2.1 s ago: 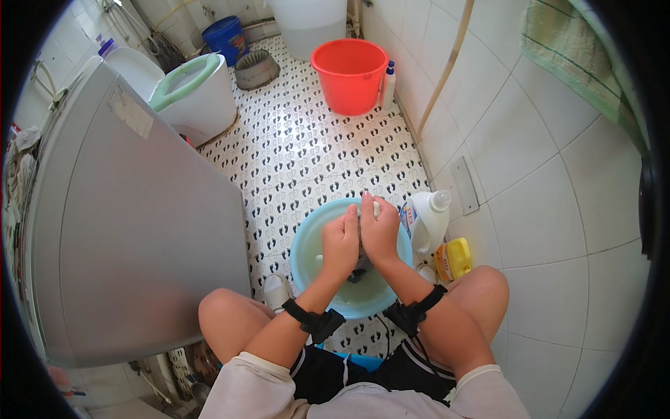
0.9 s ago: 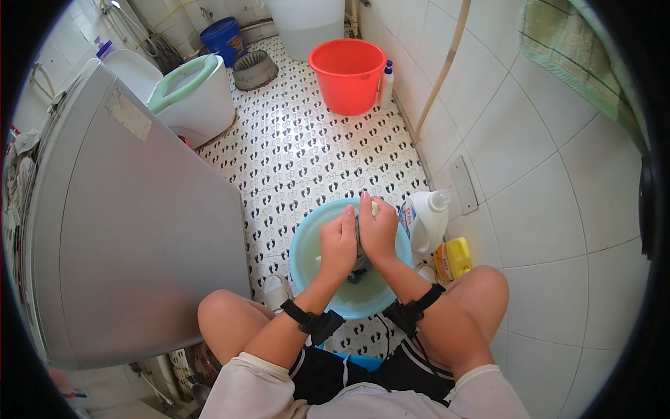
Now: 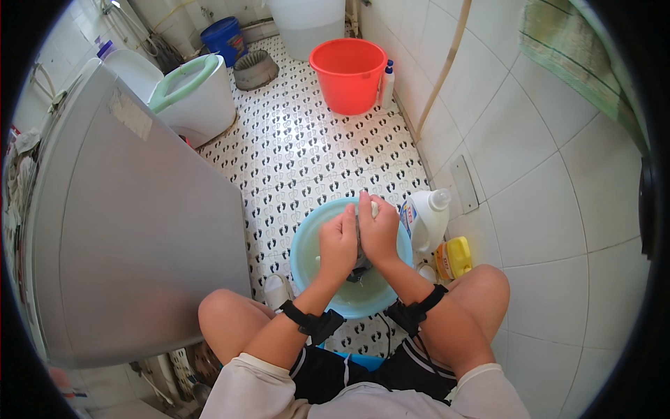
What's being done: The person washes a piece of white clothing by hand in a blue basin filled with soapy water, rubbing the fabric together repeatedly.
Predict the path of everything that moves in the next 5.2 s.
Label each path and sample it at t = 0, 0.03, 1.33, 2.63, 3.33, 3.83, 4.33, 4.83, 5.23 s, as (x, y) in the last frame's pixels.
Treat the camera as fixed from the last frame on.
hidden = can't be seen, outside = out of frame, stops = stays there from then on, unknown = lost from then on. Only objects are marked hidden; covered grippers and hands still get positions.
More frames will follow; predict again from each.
wet grey and white garment: (360, 259) (356, 263) (349, 268) (362, 258) (350, 268) (360, 261) (353, 270) (349, 272) (354, 272)

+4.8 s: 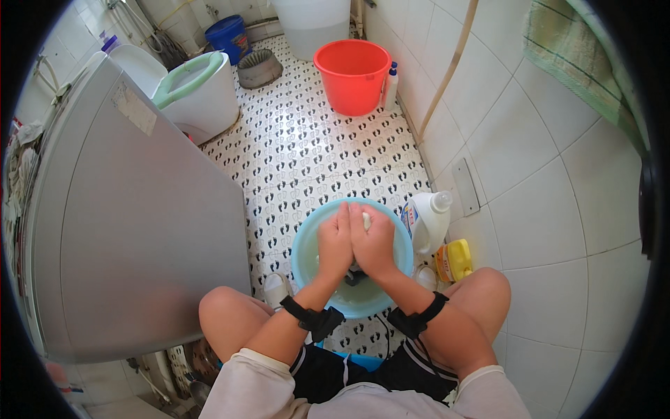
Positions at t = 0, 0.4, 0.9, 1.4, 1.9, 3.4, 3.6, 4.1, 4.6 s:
wet grey and white garment: (354, 270) (359, 270) (353, 272) (363, 267) (365, 264) (366, 266) (355, 272) (366, 264) (353, 273)

